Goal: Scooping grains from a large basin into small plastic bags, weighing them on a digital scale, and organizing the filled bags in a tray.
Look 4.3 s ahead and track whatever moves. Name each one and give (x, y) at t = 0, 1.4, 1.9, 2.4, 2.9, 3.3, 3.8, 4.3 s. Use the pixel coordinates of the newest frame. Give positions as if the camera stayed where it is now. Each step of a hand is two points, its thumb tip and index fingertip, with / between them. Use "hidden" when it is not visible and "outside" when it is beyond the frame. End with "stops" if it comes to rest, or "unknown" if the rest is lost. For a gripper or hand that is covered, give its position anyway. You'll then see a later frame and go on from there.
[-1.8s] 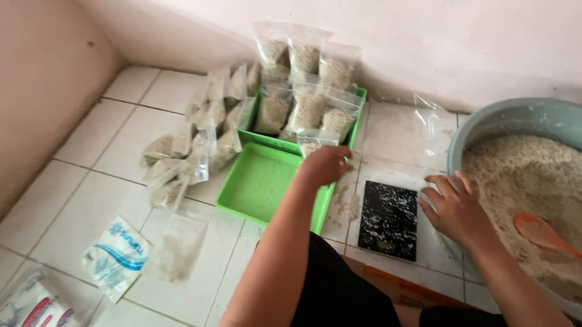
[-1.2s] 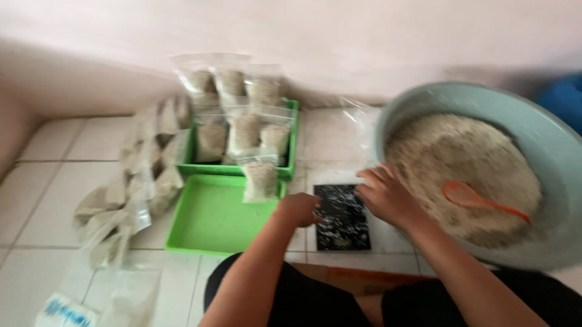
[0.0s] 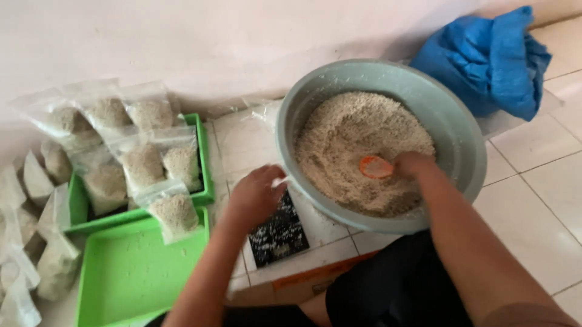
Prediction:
orange plastic scoop: (384, 168) (400, 121) (368, 143) (372, 137) (393, 174) (394, 148) (423, 111) (414, 134)
left hand: (284, 185)/(283, 177) (344, 222)/(338, 202) (346, 225)/(338, 201) (347, 223)/(339, 201) (347, 222)/(339, 199) stops
right hand: (393, 171)/(396, 166) (413, 134)/(407, 116) (382, 156)/(376, 153) (388, 145)/(381, 146) (392, 182)/(400, 185) (384, 164)/(389, 168) (410, 139)/(414, 131) (407, 166)/(406, 158)

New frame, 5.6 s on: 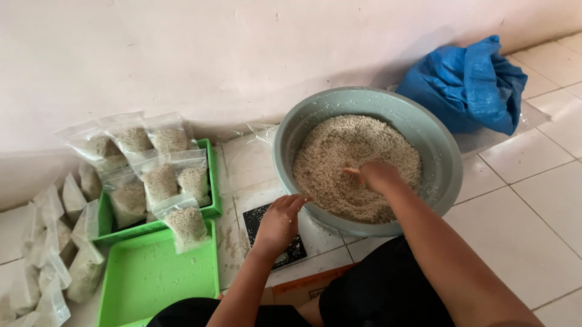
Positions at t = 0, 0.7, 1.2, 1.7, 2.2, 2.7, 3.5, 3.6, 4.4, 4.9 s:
orange plastic scoop: (356, 174) (366, 190) stops
left hand: (300, 207)/(311, 198) (286, 232)/(295, 214) (265, 248)/(258, 234) (242, 274)/(234, 264) (230, 280)/(219, 271) (109, 322)/(93, 316) outside outside outside outside
right hand: (367, 181)/(363, 180) (345, 185)/(339, 180) (273, 213)/(274, 214) (246, 260)/(241, 250) (233, 270)/(226, 258) (182, 302)/(177, 291) outside outside outside outside

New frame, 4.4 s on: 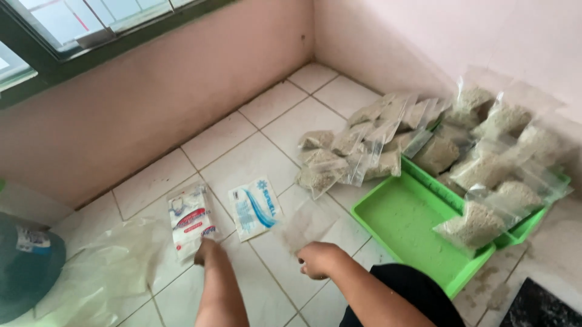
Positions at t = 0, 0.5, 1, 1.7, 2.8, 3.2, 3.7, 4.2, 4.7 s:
red-printed plastic wrapper: (193, 221) (200, 213) (370, 195) outside outside outside outside outside outside
stack of empty zip bags: (193, 223) (200, 214) (354, 190) outside outside outside outside outside outside
left hand: (205, 239)/(209, 254) (210, 226)/(209, 230) (346, 216)/(343, 218) outside outside outside outside outside (557, 240)/(523, 229)
right hand: (307, 269)/(305, 263) (307, 266)/(307, 259) (416, 235)/(419, 201) outside outside outside outside outside outside

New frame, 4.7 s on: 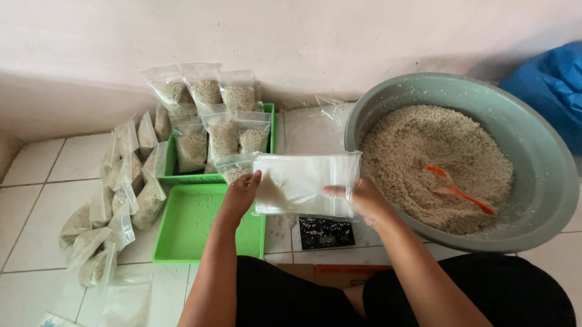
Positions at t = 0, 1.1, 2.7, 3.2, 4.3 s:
red-printed plastic wrapper: (296, 184) (237, 209) (102, 252) stops
stack of empty zip bags: (305, 184) (296, 202) (322, 184) (321, 164) (311, 135)
left hand: (260, 171)/(253, 175) (213, 207)/(217, 204) (118, 320)/outside (314, 158)/(292, 156) (305, 173)/(290, 176)
right hand: (320, 187)/(347, 203) (319, 204)/(322, 195) (343, 197)/(344, 195) (329, 169)/(332, 174) (312, 155)/(330, 151)

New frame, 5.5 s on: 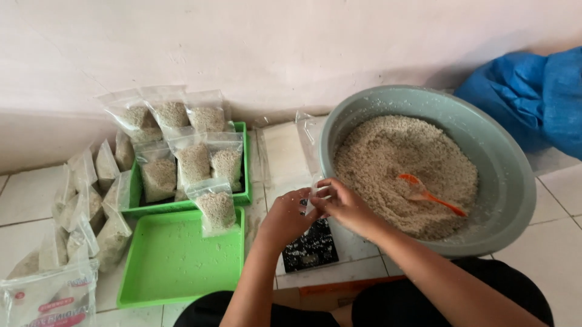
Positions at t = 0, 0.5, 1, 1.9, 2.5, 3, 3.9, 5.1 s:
single clear zip bag: (311, 200) (322, 212) (323, 210) (324, 219) (314, 184) (290, 211) (302, 224) (303, 203)
left hand: (316, 211)/(309, 193) (328, 211)/(315, 194) (321, 210)/(315, 192) (327, 206)/(324, 201) (324, 204)/(298, 191) (267, 200)/(246, 205) (280, 204)/(260, 206) (269, 183)/(258, 182)
right hand: (313, 198)/(317, 186) (326, 202)/(324, 199) (326, 203)/(326, 204) (326, 201)/(324, 208) (325, 197)/(321, 183) (294, 194)/(301, 180) (305, 214)/(322, 199) (335, 211)/(334, 205)

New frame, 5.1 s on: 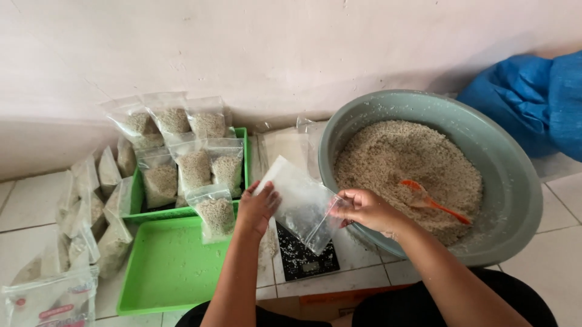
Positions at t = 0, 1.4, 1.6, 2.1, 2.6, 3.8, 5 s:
orange plastic scoop: (428, 200) (428, 200) (428, 200) (428, 200) (428, 200) (432, 200) (409, 206)
single clear zip bag: (301, 203) (325, 208) (324, 208) (327, 203) (322, 207) (317, 185) (357, 167)
left hand: (267, 183)/(257, 182) (328, 208)/(314, 190) (322, 206)/(314, 190) (323, 208)/(321, 195) (316, 214)/(312, 200) (349, 215)/(312, 153) (387, 203)/(351, 144)
right hand: (332, 211)/(332, 205) (329, 200)/(328, 199) (330, 200)/(329, 203) (321, 206)/(323, 197) (335, 201)/(329, 195) (441, 195)/(446, 189) (429, 203)/(426, 200)

